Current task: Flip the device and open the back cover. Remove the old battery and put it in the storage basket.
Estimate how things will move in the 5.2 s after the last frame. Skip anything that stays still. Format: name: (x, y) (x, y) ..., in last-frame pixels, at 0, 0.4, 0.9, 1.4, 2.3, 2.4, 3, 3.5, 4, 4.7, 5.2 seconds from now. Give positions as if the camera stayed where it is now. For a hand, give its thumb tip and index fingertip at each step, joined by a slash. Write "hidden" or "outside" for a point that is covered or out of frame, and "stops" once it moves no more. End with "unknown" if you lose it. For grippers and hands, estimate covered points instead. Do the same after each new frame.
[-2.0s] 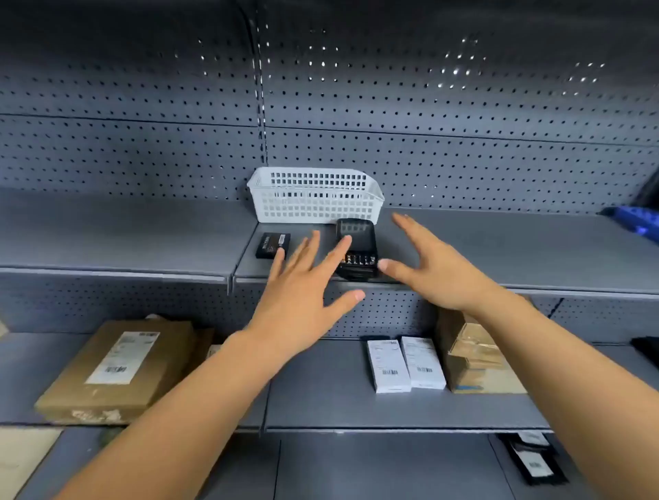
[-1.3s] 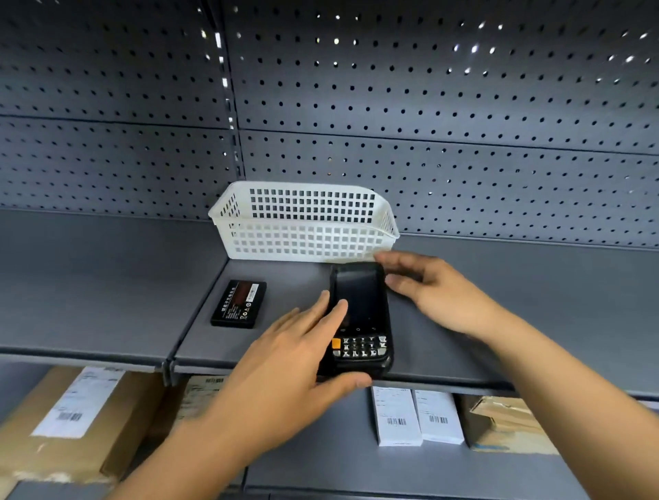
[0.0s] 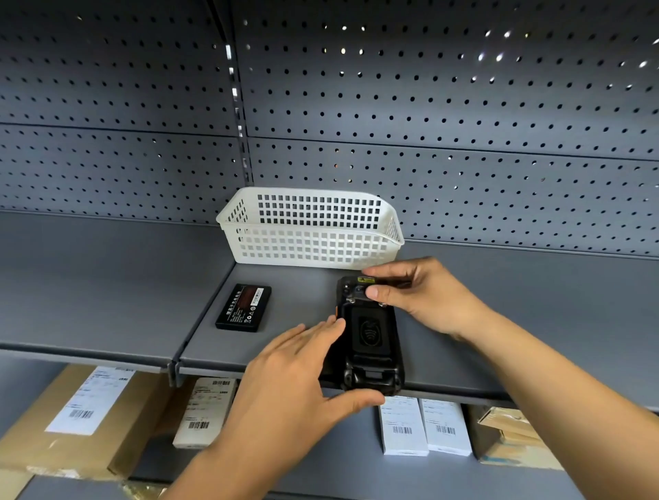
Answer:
black back cover: (370, 335) (367, 336) (367, 336) (367, 335) (367, 336) (367, 336) (368, 334) (368, 333) (372, 325) (503, 357) (503, 362)
left hand: (387, 385)/(349, 326) (374, 362)/(351, 290) (349, 300)/(352, 291) (350, 295)/(344, 295) (350, 295)/(343, 298) (351, 296)/(347, 295) (379, 392)/(373, 333) (379, 395)/(374, 330) (388, 399)/(374, 318) (522, 420)/(493, 376) (519, 411)/(495, 373)
right hand: (368, 294)/(363, 272) (376, 291)/(368, 271) (387, 306)/(379, 288) (380, 295)/(383, 296) (381, 293)/(384, 293) (380, 292)/(381, 292) (366, 309)/(358, 298) (369, 304)/(359, 300) (392, 304)/(383, 282) (507, 334)/(494, 322) (507, 342)/(489, 326)

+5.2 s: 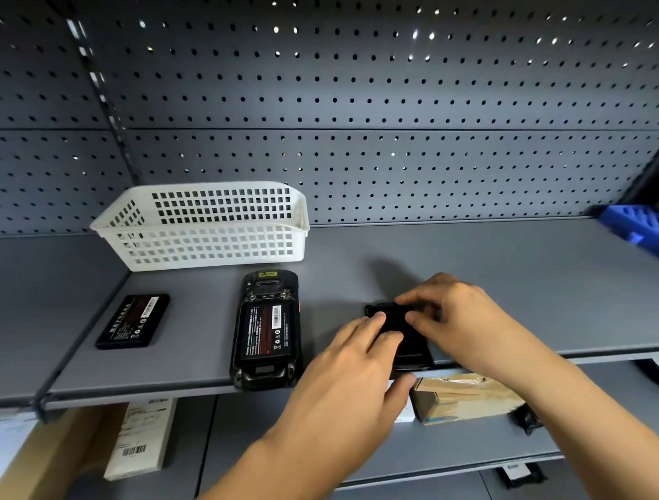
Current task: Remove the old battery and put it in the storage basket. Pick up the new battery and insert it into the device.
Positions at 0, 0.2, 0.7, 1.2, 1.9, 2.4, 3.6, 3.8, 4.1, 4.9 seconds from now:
black labeled battery: (266, 330) (266, 330) (270, 329) (268, 328) (268, 316) (247, 223) (225, 241) stops
black labeled battery: (133, 321) (133, 321) (133, 321) (133, 321) (133, 321) (133, 321) (133, 321) (133, 321) (128, 320) (121, 300)
left hand: (410, 379)/(395, 347) (408, 350)/(403, 304) (258, 360)/(266, 320) (250, 355)/(269, 323) (240, 347)/(250, 299) (222, 268)/(213, 212) (121, 326)/(126, 294) (92, 330)/(88, 289) (115, 341)/(100, 298) (83, 339)/(77, 299)
right hand: (407, 315)/(392, 301) (408, 304)/(387, 283) (267, 353)/(256, 320) (278, 358)/(267, 344) (270, 341)/(258, 303) (250, 235)/(240, 218) (227, 202)/(222, 203) (157, 176)/(144, 181) (126, 316)/(146, 287) (122, 289)/(127, 296)

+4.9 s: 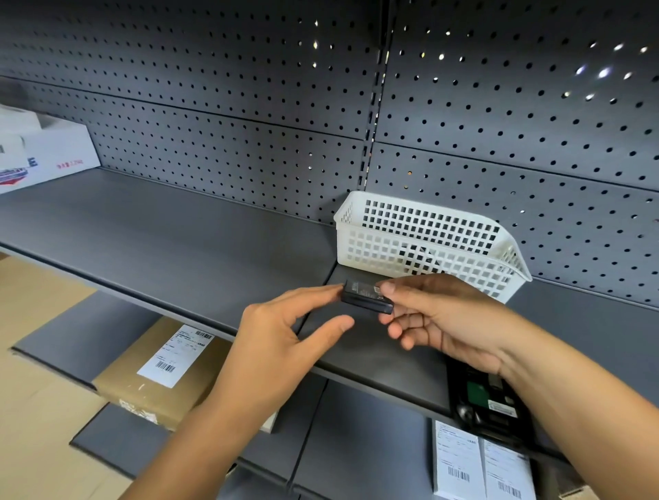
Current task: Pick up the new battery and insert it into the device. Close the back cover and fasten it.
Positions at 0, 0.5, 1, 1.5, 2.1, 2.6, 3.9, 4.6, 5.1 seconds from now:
black back cover: (656, 437) (656, 437) (656, 437) (656, 437) (656, 437) (656, 437) (638, 447) (647, 370) (489, 341)
black labeled battery: (368, 296) (384, 297) (429, 307) (510, 377) (498, 371) (492, 373) (496, 386) stops
left hand: (348, 322)/(344, 285) (364, 322)/(356, 296) (412, 348)/(398, 292) (496, 407)/(485, 355) (492, 393)/(480, 360) (476, 403)/(473, 364) outside (618, 392)/(622, 359) (465, 356)/(466, 318)
right hand: (378, 288)/(375, 295) (396, 314)/(400, 264) (454, 323)/(462, 279) (538, 417)/(528, 359) (517, 412)/(506, 365) (508, 414)/(503, 371) outside outside (507, 355)/(508, 333)

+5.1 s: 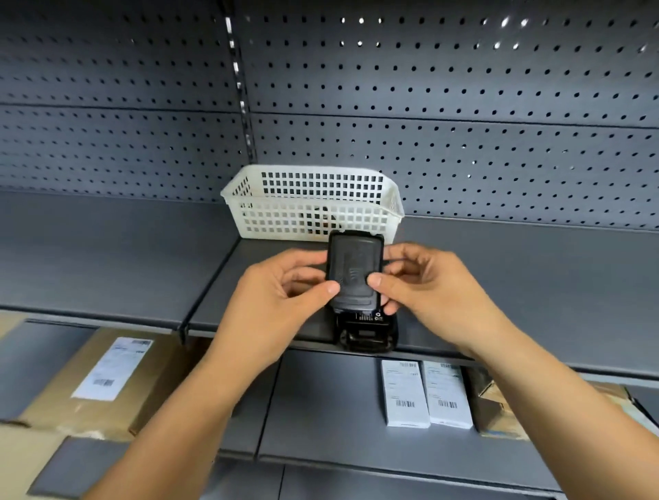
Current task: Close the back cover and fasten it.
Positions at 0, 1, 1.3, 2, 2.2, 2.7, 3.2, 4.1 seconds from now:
black back cover: (354, 271) (366, 295) (366, 301) (364, 299) (365, 299) (365, 300) (365, 300) (361, 296)
left hand: (335, 288)/(333, 256) (352, 307)/(345, 283) (352, 307)/(353, 277) (343, 306)/(353, 287) (348, 278)/(355, 259) (353, 278)/(355, 267) (352, 276)/(350, 273) (361, 345)/(370, 302)
right hand: (370, 279)/(369, 261) (382, 301)/(380, 268) (381, 305)/(376, 274) (384, 322)/(372, 283) (385, 283)/(382, 264) (381, 287)/(378, 270) (380, 287)/(382, 276) (380, 317)/(364, 288)

